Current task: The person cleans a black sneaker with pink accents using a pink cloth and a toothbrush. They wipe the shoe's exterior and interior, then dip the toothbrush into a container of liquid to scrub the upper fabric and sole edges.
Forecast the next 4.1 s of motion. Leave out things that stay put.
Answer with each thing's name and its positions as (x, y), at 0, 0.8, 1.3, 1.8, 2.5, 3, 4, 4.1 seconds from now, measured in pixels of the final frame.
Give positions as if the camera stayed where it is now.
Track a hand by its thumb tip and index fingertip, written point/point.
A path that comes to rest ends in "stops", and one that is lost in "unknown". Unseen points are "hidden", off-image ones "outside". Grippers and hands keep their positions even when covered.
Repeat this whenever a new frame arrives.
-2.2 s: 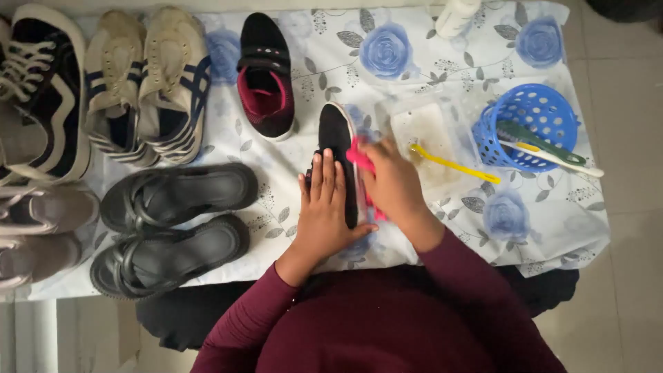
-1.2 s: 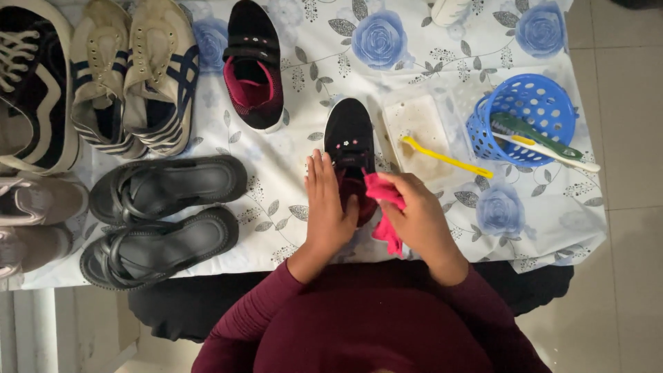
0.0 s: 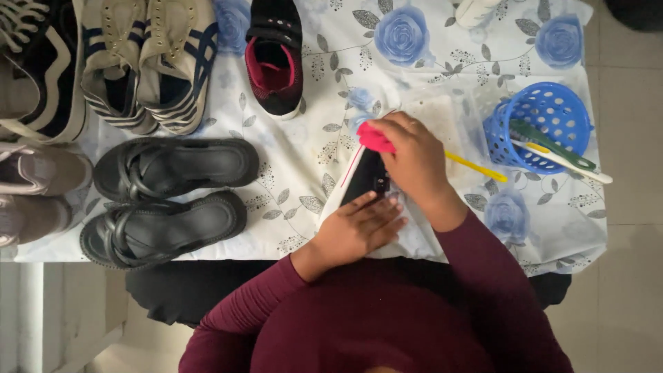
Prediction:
black sneaker with pink lining: (363, 178) (364, 174) (367, 178) (374, 180) (343, 158) stops
pink cloth: (374, 138) (353, 191) (346, 188) (346, 230) (404, 194) (397, 183) (370, 170) (365, 175)
left hand: (400, 236)/(406, 222) (390, 265)/(397, 250) (315, 208)/(331, 161) (365, 190)/(391, 165) (338, 164)/(323, 125) (357, 191)/(321, 146) (345, 190)/(318, 149) (346, 190)/(318, 149)
right hand: (381, 140)/(371, 121) (359, 177)/(345, 182) (349, 184)/(341, 175) (338, 225)/(331, 223) (405, 182)/(401, 168) (394, 187)/(397, 181) (358, 174)/(346, 168) (360, 168)/(348, 159)

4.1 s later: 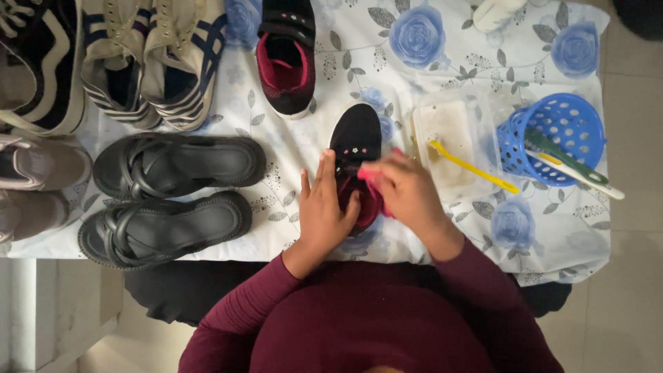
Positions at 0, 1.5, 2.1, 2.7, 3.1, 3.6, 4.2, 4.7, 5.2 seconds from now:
pink cloth: (377, 181) (374, 193) (389, 194) (392, 188) (391, 181) (392, 182) (391, 171) (389, 186) (387, 174)
left hand: (356, 195)/(330, 152) (368, 201)/(309, 155) (378, 207)/(323, 148) (379, 207)/(331, 146) (376, 203)/(340, 145) (376, 201)/(363, 151) (376, 201)/(360, 150) (377, 201)/(353, 147) (376, 201)/(351, 146)
right hand: (372, 174)/(360, 164) (341, 169)/(335, 164) (390, 163)/(373, 175) (397, 167)/(377, 169) (395, 180)/(379, 186) (398, 172)/(383, 176) (384, 180)/(377, 179) (389, 149)/(381, 141) (376, 160)/(368, 154)

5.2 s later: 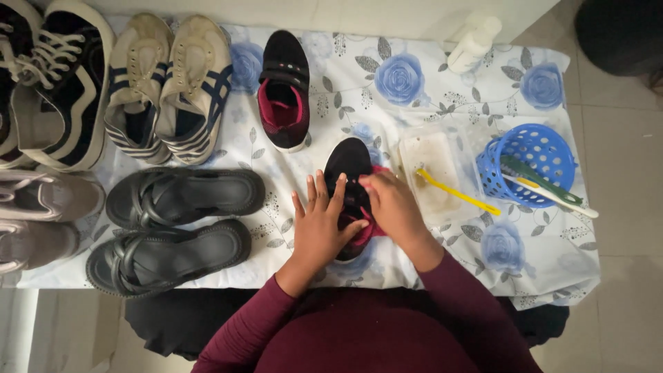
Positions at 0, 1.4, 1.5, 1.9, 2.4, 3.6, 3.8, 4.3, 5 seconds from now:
pink cloth: (377, 199) (373, 223) (373, 225) (374, 224) (374, 226) (376, 199) (380, 187) stops
left hand: (368, 224)/(342, 175) (367, 227)/(311, 178) (365, 228)/(311, 179) (363, 225)/(308, 180) (362, 224)/(309, 179) (363, 222)/(315, 176) (363, 221)/(315, 175) (361, 222)/(316, 174) (363, 224)/(321, 174)
right hand: (367, 187)/(359, 182) (329, 184)/(325, 187) (329, 188)/(333, 189) (362, 189)/(348, 195) (352, 192)/(345, 196) (375, 186)/(360, 179) (380, 192)/(368, 186) (375, 187)/(364, 183) (384, 206)/(377, 178)

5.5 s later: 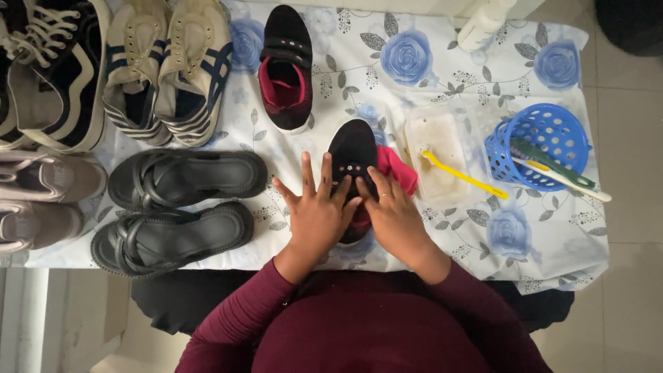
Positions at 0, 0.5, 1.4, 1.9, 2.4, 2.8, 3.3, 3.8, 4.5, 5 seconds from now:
left hand: (360, 199)/(347, 181) (372, 211)/(359, 159) (346, 193)/(341, 169) (355, 202)/(350, 164) (355, 211)/(344, 154) (368, 219)/(341, 167) (362, 222)/(340, 161) (368, 217)/(346, 165) (347, 198)/(341, 199) (391, 205)/(381, 182)
right hand: (377, 211)/(360, 182) (369, 208)/(358, 157) (364, 198)/(362, 169) (359, 210)/(369, 168) (352, 201)/(358, 161) (353, 204)/(366, 164) (336, 212)/(364, 164) (352, 219)/(366, 165) (358, 199)/(360, 199) (411, 191)/(409, 177)

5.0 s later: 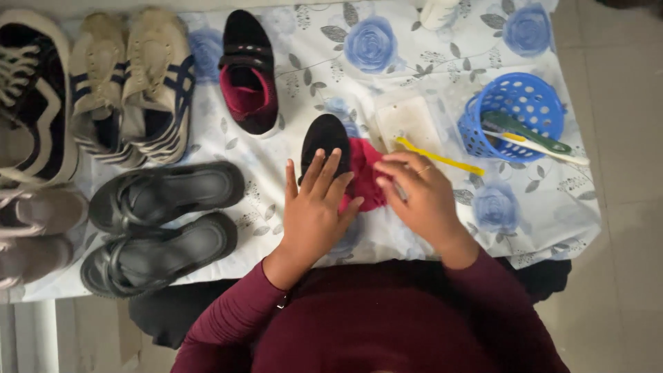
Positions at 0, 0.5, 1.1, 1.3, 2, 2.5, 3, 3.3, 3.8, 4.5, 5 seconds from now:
yellow toothbrush: (440, 159) (430, 156) (424, 165) (426, 159) (429, 168) (431, 170) (438, 169) (430, 172) (441, 169) (451, 168) (523, 148)
left hand: (362, 197)/(349, 175) (414, 221)/(412, 186) (411, 222)/(408, 183) (410, 223)/(408, 183) (411, 222)/(408, 183) (411, 221)/(406, 181) (409, 221)/(406, 181) (410, 220)/(405, 181) (409, 221)/(405, 181) (414, 218)/(406, 180) (472, 201)/(473, 166)
right hand: (380, 180)/(376, 167) (446, 174)/(434, 154) (441, 196)/(434, 173) (442, 195)/(438, 170) (442, 199)/(439, 176) (446, 203)/(443, 179) (454, 205)/(451, 183) (448, 205)/(443, 182) (456, 205)/(454, 183) (473, 204)/(466, 182) (553, 167)/(542, 156)

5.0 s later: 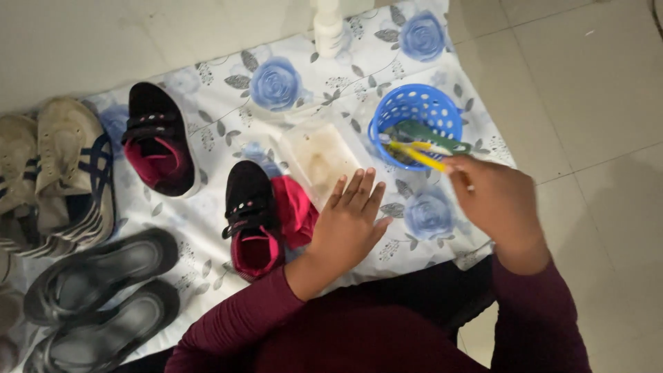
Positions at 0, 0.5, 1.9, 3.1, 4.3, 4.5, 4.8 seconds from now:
yellow toothbrush: (425, 159) (423, 155) (439, 153) stops
white toothbrush with yellow grip: (420, 146) (420, 146) (382, 170) (348, 187) (350, 192) (351, 189) (349, 195)
left hand: (390, 219)/(382, 185) (401, 204)/(400, 169) (341, 224)/(333, 203) (344, 239)/(331, 212) stops
right hand: (456, 172)/(446, 162) (454, 154)/(437, 149) (410, 192)/(388, 170) (379, 206)/(361, 188) (375, 206)/(364, 194) (376, 204)/(365, 192) (373, 210)/(365, 200)

